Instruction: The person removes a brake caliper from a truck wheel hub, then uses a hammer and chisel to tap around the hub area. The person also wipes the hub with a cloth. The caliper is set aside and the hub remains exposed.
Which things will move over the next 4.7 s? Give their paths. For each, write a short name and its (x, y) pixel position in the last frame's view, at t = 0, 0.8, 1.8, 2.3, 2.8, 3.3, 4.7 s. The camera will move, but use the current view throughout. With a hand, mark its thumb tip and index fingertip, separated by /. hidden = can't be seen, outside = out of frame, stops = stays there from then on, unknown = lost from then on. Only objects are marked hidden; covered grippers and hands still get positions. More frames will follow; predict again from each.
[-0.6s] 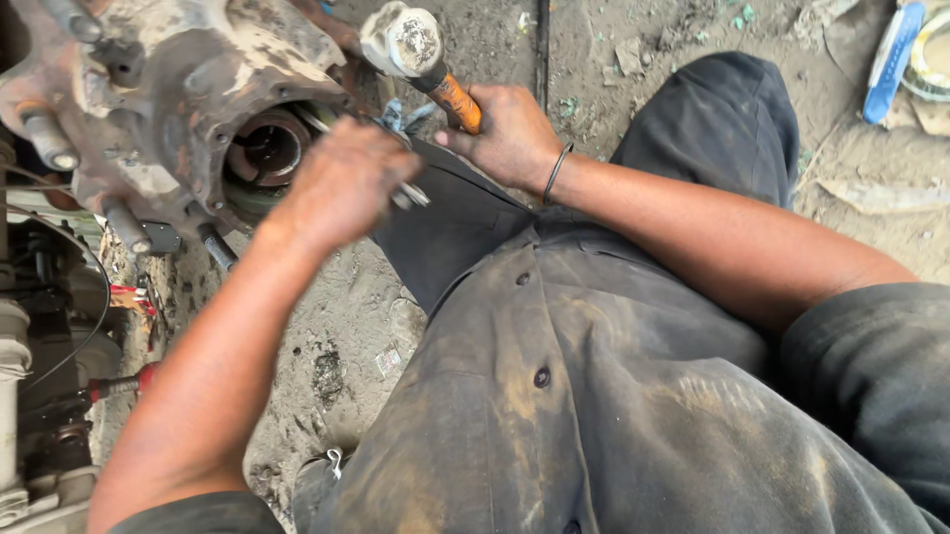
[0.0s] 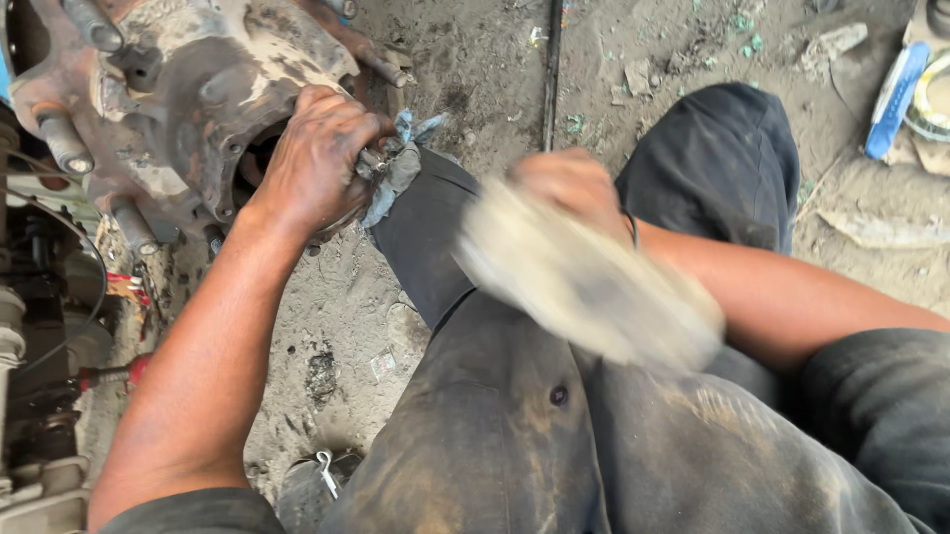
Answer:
sledgehammer with orange handle: (586, 274) (555, 213) (585, 339) (569, 277) (478, 207) (481, 187) (648, 256)
steel chisel: (367, 154) (369, 164) (364, 162) (377, 176) (386, 175) (386, 174) (403, 221)
left hand: (358, 168)/(383, 135) (357, 147)/(384, 139) (352, 157)/(379, 146) (352, 169)/(381, 152) (359, 174)/(385, 165) (362, 180)/(378, 161) (448, 242)/(451, 248)
right hand: (507, 230)/(511, 199) (518, 212)/(526, 177) (494, 255)/(526, 257) (496, 240)/(520, 242) (498, 209)/(504, 201) (481, 210)/(490, 197) (538, 214)/(562, 217)

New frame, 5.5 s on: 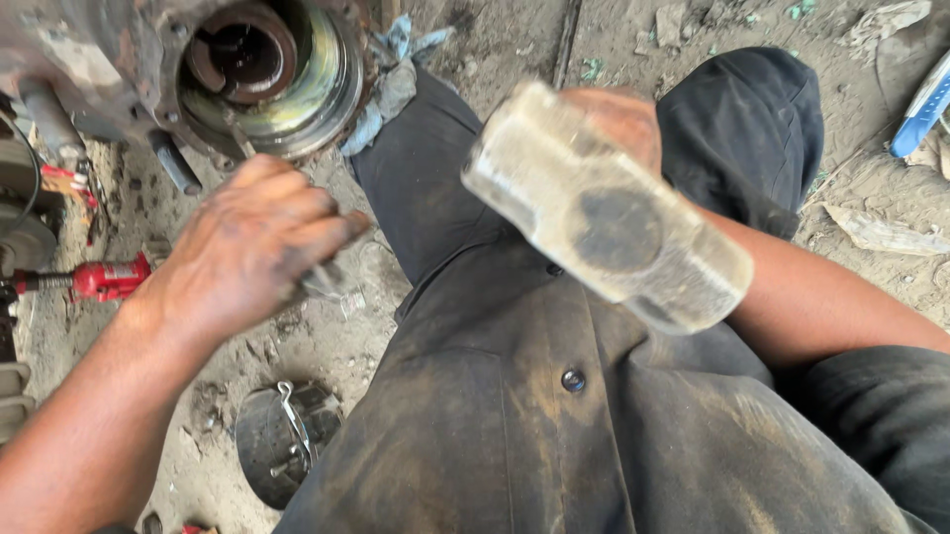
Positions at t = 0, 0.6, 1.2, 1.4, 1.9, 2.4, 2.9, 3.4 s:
sledgehammer with orange handle: (606, 211) (512, 275) (475, 288) (521, 423) (474, 347) (437, 402) (583, 15) (810, 7)
steel chisel: (285, 215) (246, 175) (285, 188) (299, 201) (294, 200) (253, 175) (310, 440) (666, 206)
left hand: (338, 240)/(361, 225) (291, 184)/(314, 173) (312, 186)/(330, 160) (306, 194)/(332, 168) (299, 173)/(315, 170) (259, 181)/(274, 144) (389, 445)/(416, 382) (630, 193)/(727, 159)
right hand: (497, 202)/(530, 190) (482, 209)/(517, 201) (452, 230)/(490, 215) (438, 284)/(466, 269) (422, 261)/(453, 246) (397, 279)/(433, 264) (502, 110)/(524, 126) (740, 67)/(642, 68)

